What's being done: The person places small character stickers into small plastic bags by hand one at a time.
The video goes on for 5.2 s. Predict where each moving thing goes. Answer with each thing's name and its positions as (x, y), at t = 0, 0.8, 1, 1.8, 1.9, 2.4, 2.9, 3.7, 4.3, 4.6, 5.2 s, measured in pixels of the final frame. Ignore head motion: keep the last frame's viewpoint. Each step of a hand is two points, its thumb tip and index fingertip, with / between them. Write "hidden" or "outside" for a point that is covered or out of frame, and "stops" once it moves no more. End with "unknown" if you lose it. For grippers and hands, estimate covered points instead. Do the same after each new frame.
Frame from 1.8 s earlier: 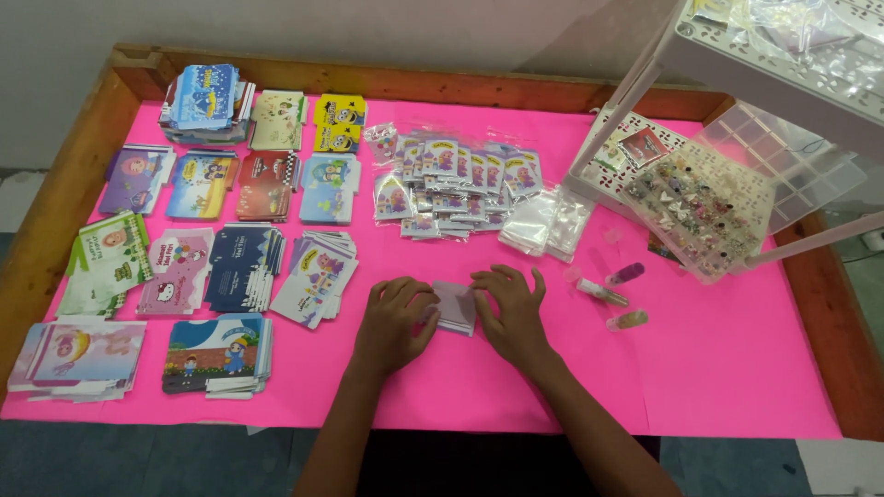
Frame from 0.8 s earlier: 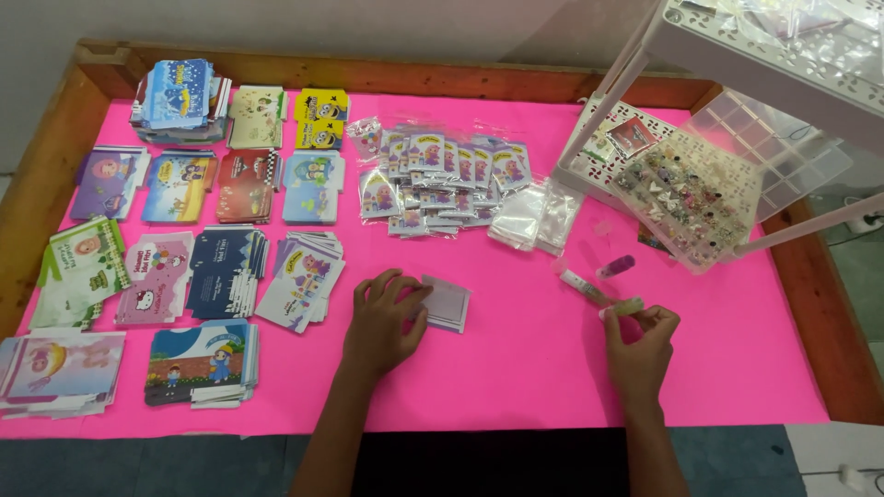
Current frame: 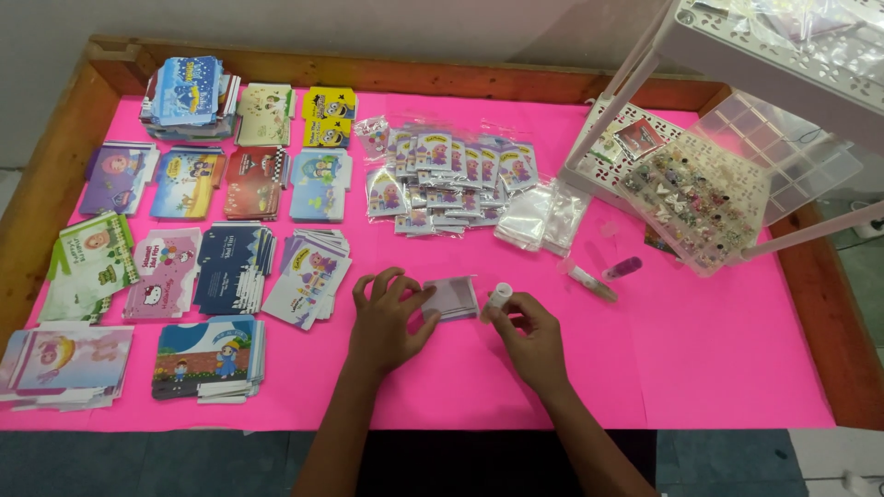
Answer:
small yellow-green glue tube with white cap: (496, 300) (451, 306) (483, 296) (456, 308) (449, 313) (507, 299) (480, 296) (476, 285) (560, 302) (608, 316) (621, 311)
right hand: (490, 310)/(493, 301) (438, 321)/(452, 304) (471, 309)/(486, 294) (446, 321)/(454, 302) (442, 325)/(449, 307) (505, 310)/(506, 290) (479, 308)/(477, 287) (473, 295)/(473, 277) (552, 315)/(558, 284) (592, 323)/(611, 305) (599, 323)/(630, 301)

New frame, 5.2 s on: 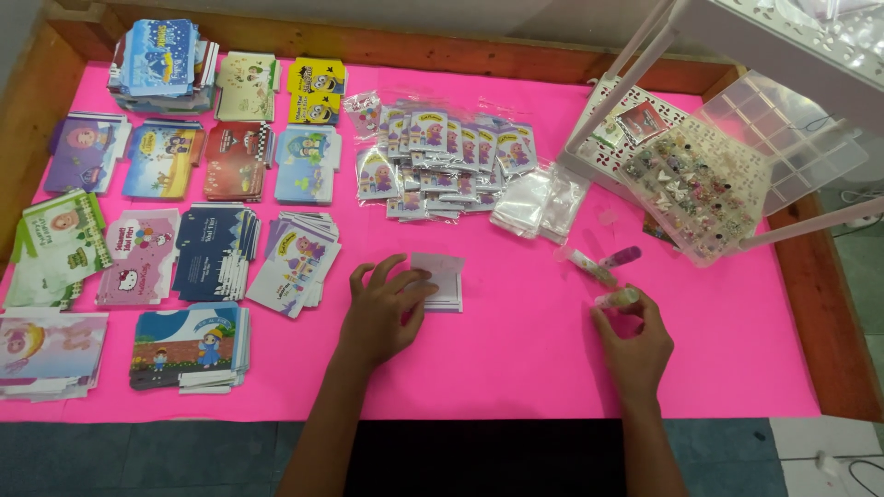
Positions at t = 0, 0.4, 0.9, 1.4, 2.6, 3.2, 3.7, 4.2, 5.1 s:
left hand: (417, 304)/(432, 293) (417, 302)/(429, 290) (421, 300)/(414, 296) (397, 297)/(403, 276) (421, 310)/(425, 299) (426, 296)/(433, 278) (424, 296)/(430, 272) (391, 294)/(386, 261) (406, 298)/(416, 273)
right hand: (595, 311)/(627, 290) (544, 300)/(554, 280) (460, 281)/(453, 274) (445, 310)/(441, 294) (440, 314)/(437, 304) (439, 313)/(437, 307) (446, 305)/(441, 288) (450, 312)/(441, 287) (451, 312)/(443, 290)

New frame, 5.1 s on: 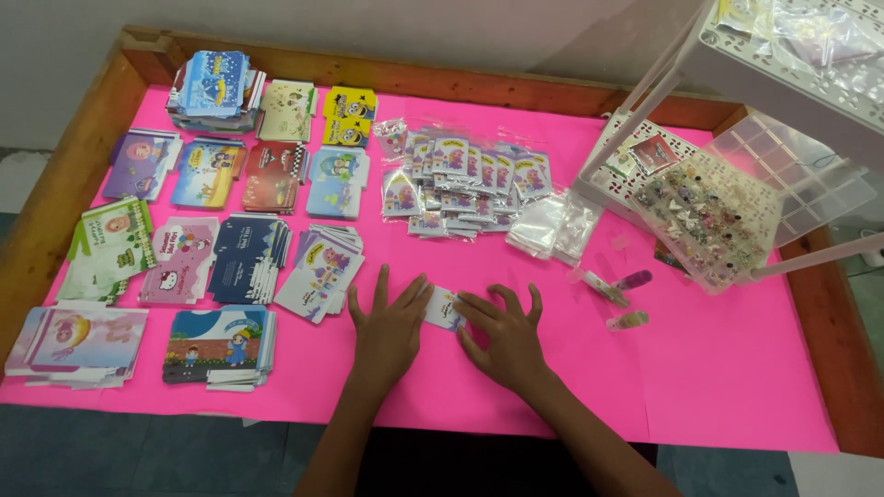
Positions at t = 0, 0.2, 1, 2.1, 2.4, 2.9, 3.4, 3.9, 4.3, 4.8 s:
small lilac cartoon-printed paper packet: (443, 309) (443, 310) (450, 285) (433, 296) stops
left hand: (419, 312)/(430, 290) (418, 313)/(430, 286) (455, 317)/(446, 302) (421, 298)/(427, 314) (427, 299)/(430, 312) (441, 302)/(428, 328) stops
right hand: (461, 329)/(455, 307) (462, 316)/(462, 294) (467, 296)/(465, 291) (497, 266)/(501, 255) (442, 290)/(442, 290) (519, 257)/(525, 238) (527, 244)/(531, 243) (521, 254)/(522, 242) (526, 251)/(526, 248) (521, 252)/(528, 250)

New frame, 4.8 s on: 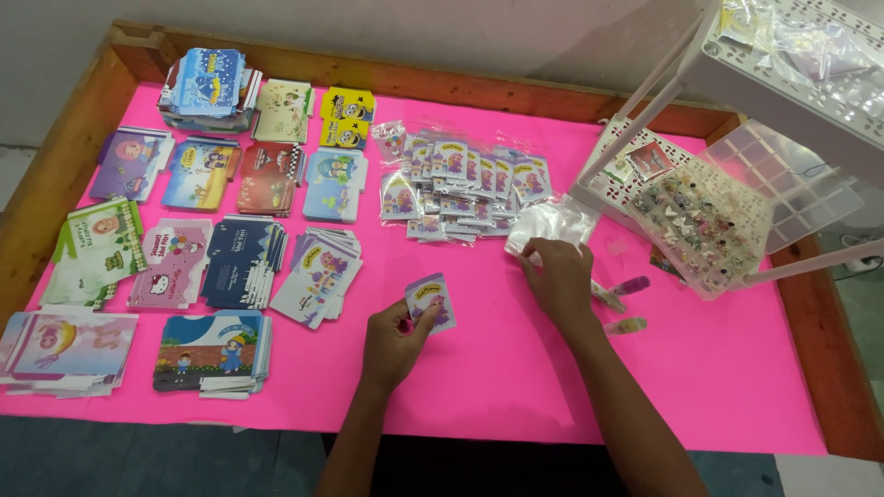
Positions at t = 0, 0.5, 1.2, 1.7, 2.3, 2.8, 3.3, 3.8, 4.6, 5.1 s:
small lilac cartoon-printed paper packet: (430, 304) (430, 304) (445, 329) (440, 315) (456, 327) (453, 336) (461, 272) (457, 271) (454, 302) (449, 325)
small clear plastic bag: (530, 236) (524, 247) (451, 308) (443, 300) (448, 290) (447, 296) (444, 323) stops
left hand: (440, 307)/(427, 330) (438, 308)/(429, 330) (452, 334)/(450, 337) (451, 324)/(439, 336) (429, 308)/(419, 287) (446, 304)/(452, 301) (449, 310)/(449, 304) stops
right hand: (520, 258)/(527, 256) (503, 277)/(508, 278) (457, 293)/(456, 297) (451, 313)/(450, 308) (465, 326)/(465, 324) (464, 332)/(463, 331) (469, 273)/(473, 284) (464, 270)/(468, 285) (467, 284)/(468, 263) (453, 306)/(455, 300)

